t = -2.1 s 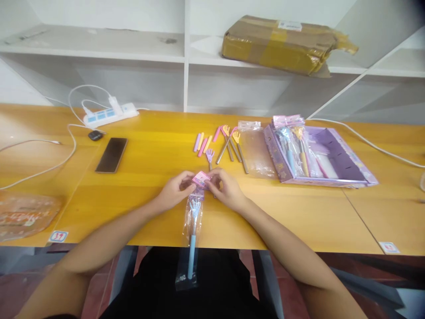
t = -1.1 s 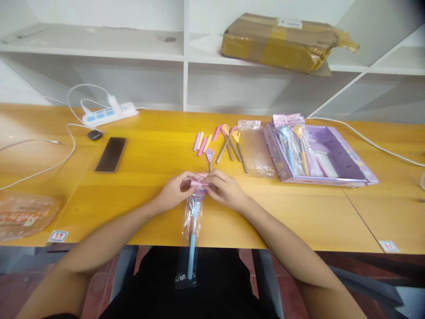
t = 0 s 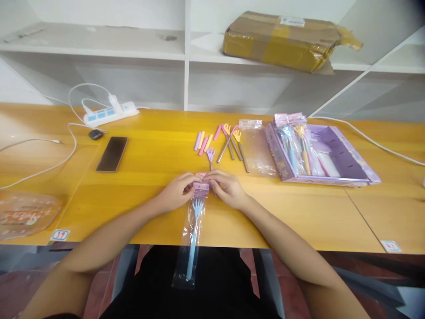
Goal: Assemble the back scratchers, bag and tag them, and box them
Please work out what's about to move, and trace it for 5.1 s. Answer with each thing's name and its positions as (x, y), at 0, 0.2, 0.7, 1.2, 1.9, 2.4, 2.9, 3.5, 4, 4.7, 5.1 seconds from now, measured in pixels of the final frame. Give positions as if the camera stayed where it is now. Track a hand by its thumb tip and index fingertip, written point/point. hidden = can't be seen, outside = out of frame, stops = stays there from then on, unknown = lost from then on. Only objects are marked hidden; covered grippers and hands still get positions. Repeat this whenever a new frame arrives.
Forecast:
blue back scratcher in clear bag: (194, 234) (194, 234) (194, 233) (195, 232) (195, 234) (196, 232) (195, 234) (195, 233) (201, 217) (228, 152) (296, 145)
pink label card: (201, 188) (201, 189) (201, 188) (202, 182) (201, 186) (204, 185) (204, 189) (202, 188) (193, 168) (212, 113) (297, 107)
left hand: (196, 189)/(205, 184) (196, 190)/(204, 186) (196, 190)/(203, 182) (199, 187)/(198, 182) (202, 192)/(202, 184) (201, 190)/(200, 185) (200, 194)/(197, 189) (201, 190)/(195, 190) (199, 188)/(198, 175) (178, 166)/(187, 168) (189, 178)/(197, 181)
right hand: (211, 182)/(202, 182) (210, 182)/(202, 181) (211, 181)/(202, 179) (213, 184)/(204, 185) (210, 188)/(203, 189) (203, 189)/(201, 178) (204, 194)/(196, 183) (205, 195)/(197, 179) (206, 197)/(203, 190) (233, 158)/(232, 155) (302, 145)/(300, 141)

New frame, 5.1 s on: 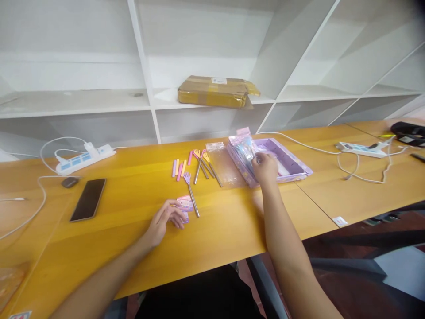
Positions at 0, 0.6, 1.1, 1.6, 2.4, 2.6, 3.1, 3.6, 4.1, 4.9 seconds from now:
pink label card: (243, 133) (236, 140) stops
pink handle sleeve: (180, 171) (180, 171) (180, 171) (180, 171) (179, 184) (182, 193) (182, 196) (182, 198) (183, 199) (183, 202)
pink-claw telescopic back scratcher: (199, 167) (199, 167) (202, 166) (205, 167) (205, 164) (207, 164) (219, 160) (225, 181) stops
left hand: (170, 206)/(180, 208) (177, 210)/(179, 214) (178, 214)/(180, 218) (175, 194)/(175, 194) (170, 189)/(165, 194) (170, 196)/(165, 203) (169, 201)/(168, 207) (171, 203)/(171, 209) (172, 205)/(172, 210) (173, 207)/(171, 213)
right hand: (255, 159)/(254, 156) (233, 165)/(229, 164) (203, 184)/(202, 183) (208, 181)/(207, 174) (210, 180)/(210, 172) (212, 176)/(212, 178) (207, 174)/(204, 179) (211, 173)/(206, 186) (209, 174)/(205, 189) (207, 180)/(205, 194)

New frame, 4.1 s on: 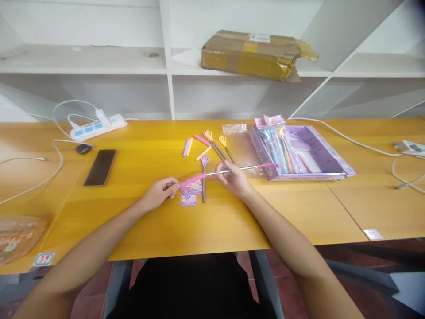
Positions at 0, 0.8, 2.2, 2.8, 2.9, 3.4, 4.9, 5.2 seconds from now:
pink-claw telescopic back scratcher: (242, 168) (243, 170) (239, 176) (241, 178) (231, 173) (218, 169) (213, 184) (212, 185)
left hand: (180, 185)/(179, 190) (180, 187)/(177, 192) (183, 190)/(179, 195) (181, 186)/(179, 190) (179, 183)/(176, 186) (176, 181)/(169, 182) (176, 187)/(172, 189) (176, 186)/(172, 188)
right hand: (225, 158)/(217, 173) (221, 164)/(217, 179) (208, 174)/(202, 178) (212, 171)/(204, 173) (229, 159)/(220, 165) (237, 153)/(232, 166) (216, 169)/(225, 179) (214, 170)/(224, 180)

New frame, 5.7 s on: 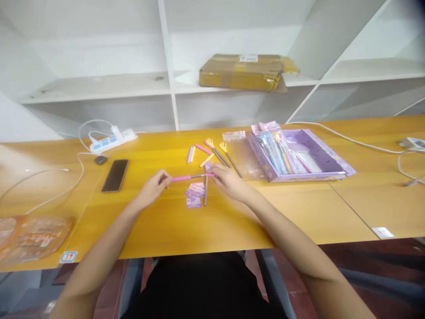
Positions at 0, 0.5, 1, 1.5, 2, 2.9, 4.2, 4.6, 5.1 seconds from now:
pink handle sleeve: (178, 179) (156, 193) (129, 214) (137, 214) (150, 214) (185, 220) (129, 211) (140, 218) (138, 221)
pink-claw telescopic back scratcher: (201, 175) (197, 187) (219, 207) (221, 208) (217, 206) (206, 216) (221, 210) (224, 214) (225, 214)
left hand: (173, 180)/(169, 184) (160, 192)/(158, 199) (127, 210)/(125, 217) (143, 214)/(137, 217) (153, 215)/(150, 218) (190, 222)/(186, 223) (136, 212)/(131, 215) (142, 218)/(142, 220) (135, 220)/(136, 223)
right hand: (210, 178)/(207, 179) (229, 187)/(223, 187) (303, 204)/(295, 199) (300, 205)/(293, 200) (283, 201)/(278, 200) (223, 217)/(219, 218) (304, 212)/(297, 211) stops

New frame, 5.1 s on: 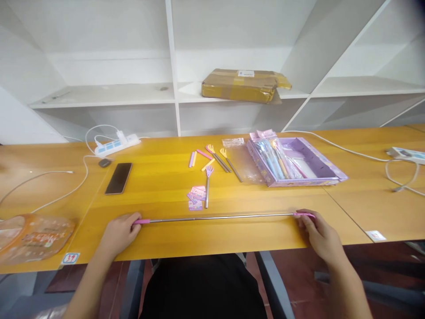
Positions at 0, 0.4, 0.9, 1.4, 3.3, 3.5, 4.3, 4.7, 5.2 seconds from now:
pink handle sleeve: (141, 222) (143, 222) (179, 220) (188, 227) (189, 181) (194, 183) (227, 180) (221, 183) (213, 187)
pink-claw telescopic back scratcher: (226, 216) (227, 215) (218, 211) (208, 222) (197, 165) (202, 170) (222, 162) (198, 184) (197, 187)
clear plastic bag: (242, 160) (242, 160) (242, 160) (242, 160) (227, 156) (170, 177) (159, 164) stops
left hand: (137, 221)/(138, 224) (137, 220)/(140, 225) (172, 220)/(177, 224) (181, 228)/(185, 233) (195, 191)/(198, 182) (200, 196)/(201, 189) (175, 175)/(176, 179) (169, 170)/(170, 176) (181, 177)/(180, 178)
right hand: (303, 215)/(296, 213) (305, 212)/(299, 212) (250, 208)/(247, 207) (228, 226)/(223, 223) (225, 170)/(223, 170) (200, 199)/(191, 197) (224, 169)/(217, 170) (204, 187)/(204, 194) (202, 192)/(202, 196)

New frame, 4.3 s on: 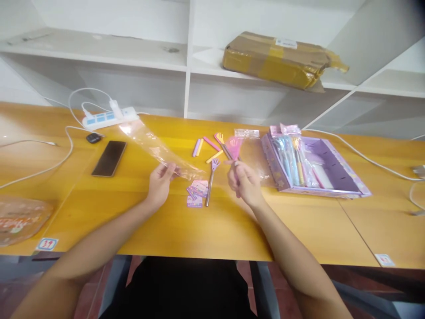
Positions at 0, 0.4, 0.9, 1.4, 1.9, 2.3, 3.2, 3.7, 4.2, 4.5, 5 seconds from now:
pink handle sleeve: (238, 180) (228, 182) (218, 185) (208, 188) (200, 181) (194, 178) (184, 180) (186, 183) (191, 187) stops
pink-claw telescopic back scratcher: (235, 158) (200, 179) (198, 182) (191, 175) (177, 167) (171, 164) (167, 166) (169, 162) (174, 166) stops
clear plastic bag: (156, 149) (159, 152) (159, 149) (161, 148) (161, 154) (160, 155) (175, 170) stops
left hand: (174, 165)/(175, 169) (167, 159)/(167, 165) (181, 169)/(180, 169) (183, 171)/(179, 167) (184, 172)/(180, 170) (180, 168)/(176, 167) (188, 176)/(188, 182) (192, 181)/(191, 179) (201, 200)/(197, 183) (202, 201)/(197, 183) (201, 199)/(201, 190)
right hand: (237, 166)/(227, 166) (208, 184)/(206, 191) (204, 190)/(203, 193) (204, 187)/(201, 176) (204, 189)/(202, 180) (206, 190)/(203, 178) (201, 211)/(200, 188) (205, 199)/(202, 199) (201, 192)/(199, 184) (202, 190)/(201, 182) (203, 190)/(202, 182)

